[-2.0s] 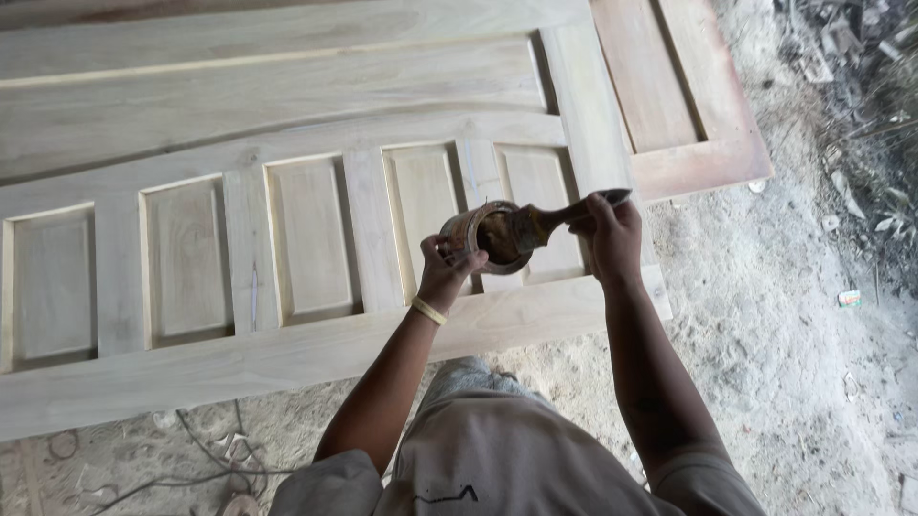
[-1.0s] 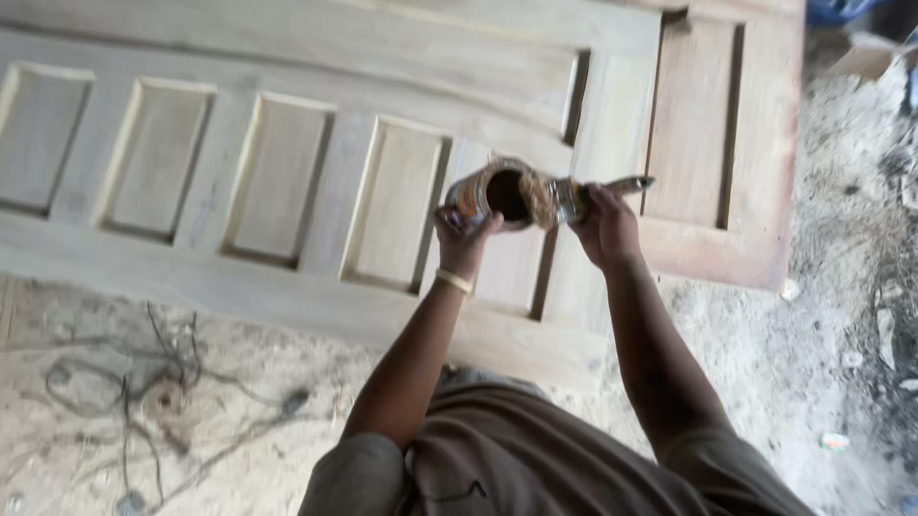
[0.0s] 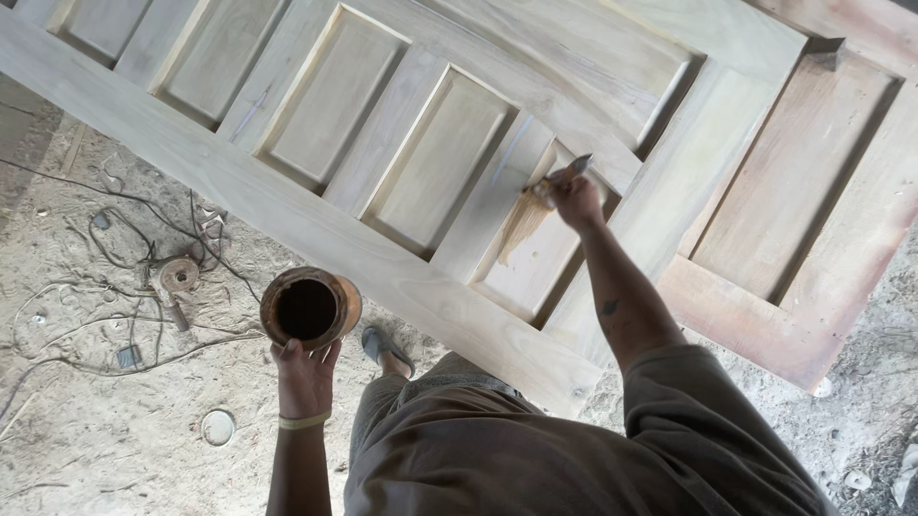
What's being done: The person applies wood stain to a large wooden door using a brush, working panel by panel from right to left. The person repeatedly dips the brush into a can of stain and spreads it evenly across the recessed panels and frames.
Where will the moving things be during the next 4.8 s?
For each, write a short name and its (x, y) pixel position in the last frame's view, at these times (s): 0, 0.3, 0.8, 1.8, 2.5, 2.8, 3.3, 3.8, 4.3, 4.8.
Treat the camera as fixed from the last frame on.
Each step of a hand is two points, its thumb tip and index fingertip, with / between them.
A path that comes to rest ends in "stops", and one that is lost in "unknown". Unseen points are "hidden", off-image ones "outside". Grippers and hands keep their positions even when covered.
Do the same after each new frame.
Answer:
orange can of wood stain: (311, 308) (289, 347) (289, 340) (298, 327) (308, 310) (331, 304) (308, 294) (297, 300) (355, 306) (327, 313)
paintbrush: (556, 181) (568, 151) (573, 154) (536, 275) (551, 258) (541, 265) (537, 252) (524, 243) (598, 246) (611, 219)
left hand: (301, 339)/(286, 315) (271, 383)/(272, 349) (268, 374)/(273, 339) (274, 361)/(275, 316) (278, 344)/(288, 297) (306, 337)/(313, 294) (281, 326)/(283, 281) (270, 329)/(272, 284) (333, 346)/(333, 297) (313, 325)/(309, 288)
right hand: (552, 185)/(552, 180) (564, 157)/(563, 143) (573, 151)/(568, 143) (533, 288)/(526, 276) (545, 276)/(546, 268) (536, 278)/(536, 272) (556, 282)/(551, 268) (530, 269)/(532, 260) (589, 268)/(597, 258) (617, 206)/(625, 193)

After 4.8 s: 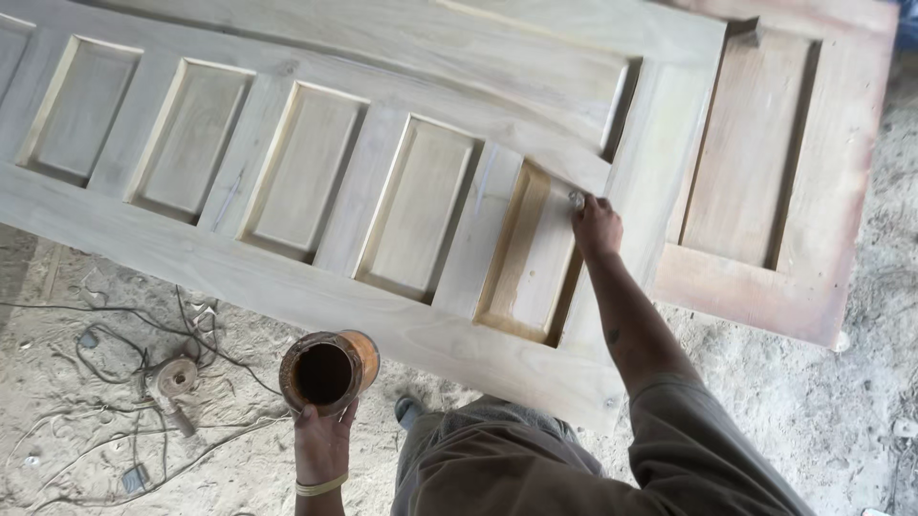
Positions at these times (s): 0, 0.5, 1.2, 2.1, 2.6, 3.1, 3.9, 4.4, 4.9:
orange can of wood stain: (328, 370) (321, 353) (336, 354) (338, 334) (335, 357) (331, 352) (312, 347) (321, 357) (328, 363)
paintbrush: (578, 202) (567, 269) (586, 159) (572, 193) (544, 167) (578, 148) (585, 269) (579, 269) (586, 178)
left hand: (317, 385)/(306, 350) (294, 394)/(303, 345) (316, 396)/(321, 353) (319, 368)/(323, 329) (311, 394)/(311, 350) (308, 384)/(313, 343) (282, 397)/(297, 339) (293, 400)/(305, 350) (308, 396)/(310, 353)
right hand: (579, 188)/(583, 174) (561, 291)/(564, 288) (589, 183)/(594, 177) (591, 201)/(589, 196) (558, 170)/(554, 163) (588, 177)/(591, 171) (578, 291)/(580, 286) (571, 278)/(566, 268) (579, 183)/(582, 176)

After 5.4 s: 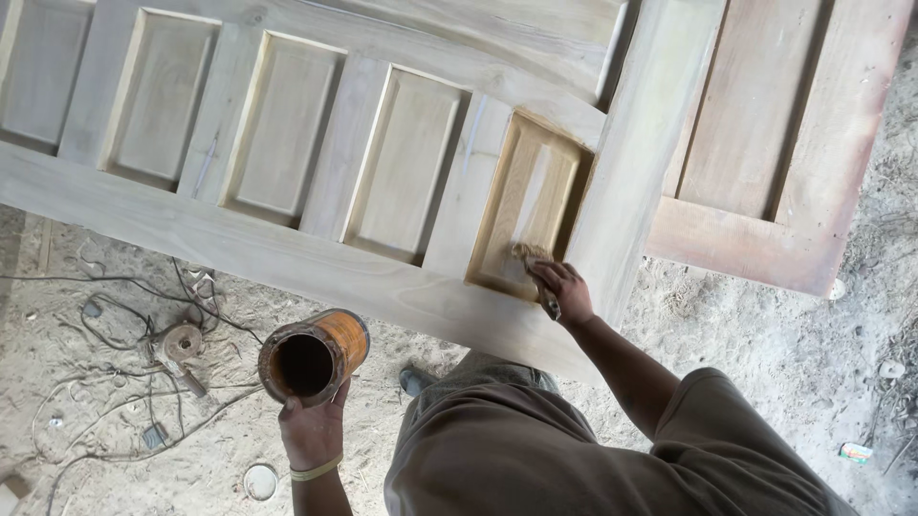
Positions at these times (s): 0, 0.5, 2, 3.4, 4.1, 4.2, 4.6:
orange can of wood stain: (313, 358) (321, 358) (345, 339) (302, 306) (311, 309) (312, 310) (301, 324)
paintbrush: (538, 275) (583, 240) (562, 248) (560, 229) (572, 125) (552, 118) (498, 126)
left hand: (295, 393)/(296, 347) (299, 401)/(307, 345) (320, 372)/(330, 327) (270, 342)/(290, 297) (290, 342)/(291, 305) (292, 343)/(289, 308) (279, 353)/(275, 320)
right hand: (538, 276)/(528, 264) (568, 251)/(568, 246) (542, 259)/(542, 249) (544, 245)/(548, 234) (564, 136)/(568, 128) (545, 125)/(547, 113) (497, 139)/(490, 125)

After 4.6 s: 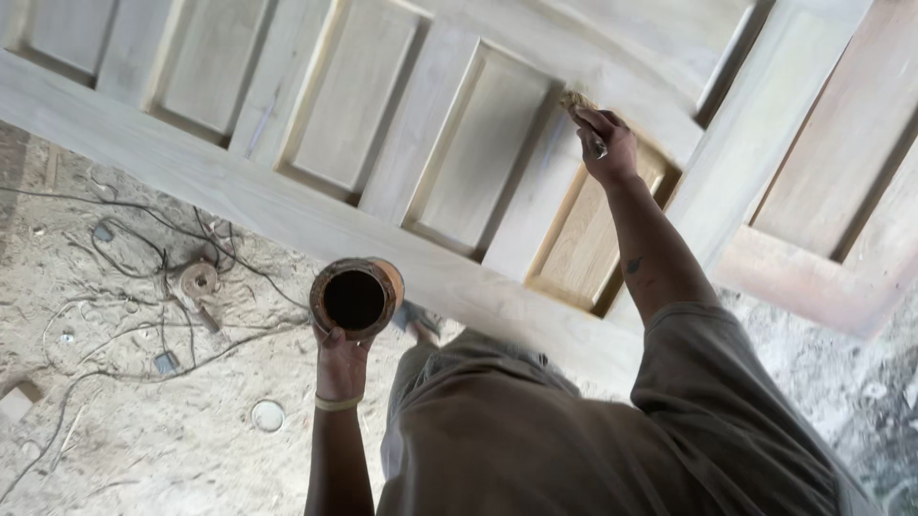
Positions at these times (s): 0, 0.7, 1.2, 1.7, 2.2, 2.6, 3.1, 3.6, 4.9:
orange can of wood stain: (357, 297) (348, 277) (337, 280) (341, 262) (340, 275) (360, 253) (364, 256) (350, 297) (366, 303)
paintbrush: (584, 122) (557, 233) (605, 82) (543, 249) (583, 236) (632, 112) (599, 208) (593, 255) (664, 103)
left hand: (338, 326)/(328, 286) (326, 312)/(325, 271) (317, 305)/(321, 275) (314, 292)/(324, 258) (316, 307)/(313, 263) (342, 282)/(340, 245) (337, 288)/(350, 243) (316, 323)/(331, 277) (346, 327)/(342, 296)
right hand: (579, 135)/(575, 118) (545, 240)/(542, 229) (600, 89)/(605, 69) (537, 249)/(535, 241) (564, 242)/(561, 237) (627, 115)/(628, 106) (590, 207)/(585, 195) (586, 261)/(585, 251) (665, 107)/(666, 104)

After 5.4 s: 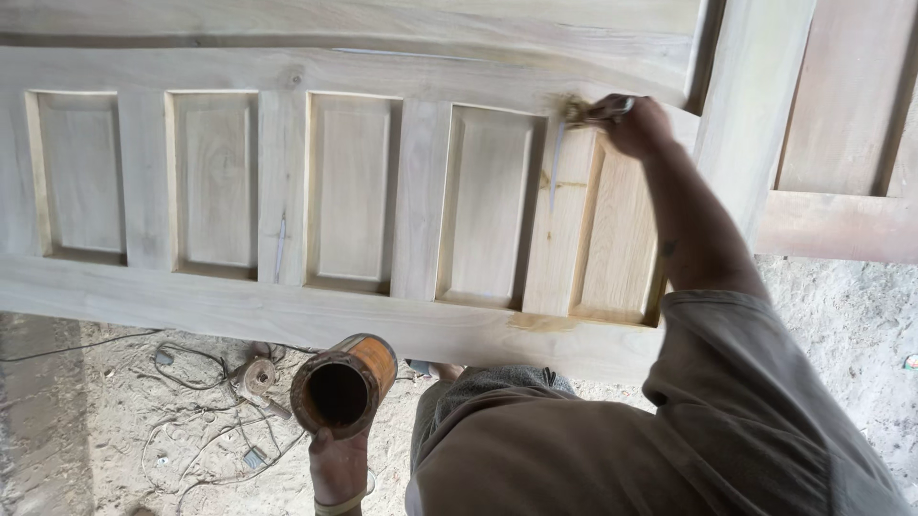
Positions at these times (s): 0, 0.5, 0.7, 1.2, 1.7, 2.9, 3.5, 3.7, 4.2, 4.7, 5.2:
orange can of wood stain: (343, 386) (386, 324) (396, 314) (404, 312) (405, 308) (448, 262) (364, 326) (334, 354) (305, 348) (276, 368) (276, 375)
paintbrush: (594, 110) (538, 244) (475, 315) (416, 355) (414, 351) (541, 241) (507, 165) (492, 118) (490, 290) (523, 235) (526, 243)
left hand: (325, 431)/(326, 383) (384, 350)/(349, 327) (397, 338)/(360, 307) (409, 347)/(369, 309) (407, 344)/(374, 307) (437, 281)/(407, 265) (354, 360)/(341, 333) (323, 390)/(309, 362) (287, 390)/(288, 353) (254, 416)/(264, 364) (252, 417)/(265, 367)
right hand: (596, 118)/(592, 113) (535, 241)/(537, 230) (496, 297)/(482, 301) (405, 371)/(406, 350) (407, 365)/(410, 347) (541, 238)/(541, 222) (499, 172)/(493, 157) (495, 129)/(487, 120) (492, 301)/(480, 287) (524, 254)/(521, 245) (538, 258)/(531, 252)

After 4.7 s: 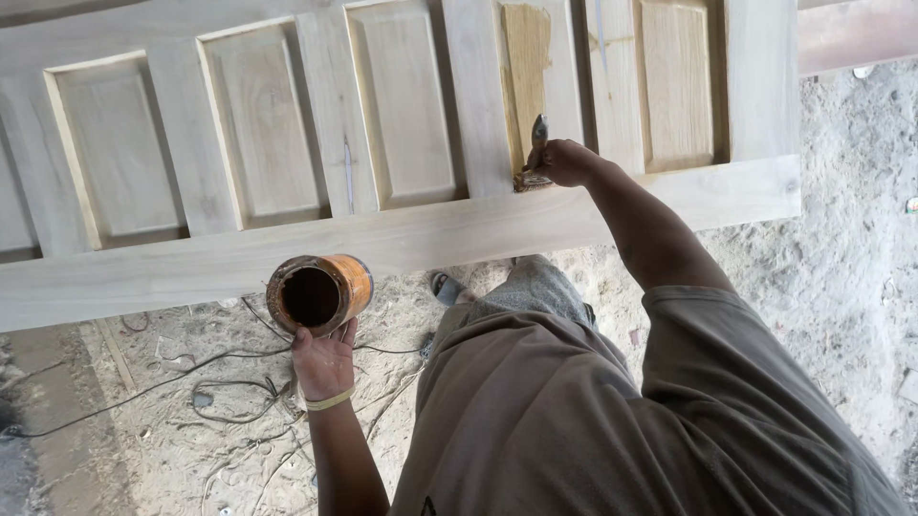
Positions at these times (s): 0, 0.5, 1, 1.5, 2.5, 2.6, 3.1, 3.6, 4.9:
orange can of wood stain: (318, 292) (319, 302) (322, 297) (330, 292) (345, 286) (350, 288) (346, 303) (327, 311) (358, 289)
paintbrush: (535, 155) (539, 163) (508, 184) (531, 175) (557, 75) (566, 38) (547, 132) (567, 156) (499, 79)
left hand: (304, 331)/(304, 299) (302, 335)/(305, 304) (307, 334)/(310, 300) (314, 333)/(315, 298) (335, 316)/(326, 290) (339, 322)/(330, 297) (340, 338)/(326, 310) (314, 346)/(306, 306) (353, 311)/(333, 297)
right hand: (539, 172)/(535, 167) (553, 174)/(545, 172) (547, 192)/(541, 189) (556, 189)/(547, 186) (554, 95)/(564, 84) (563, 61)/(572, 53) (553, 144)/(557, 126) (569, 170)/(574, 155) (506, 92)/(492, 77)

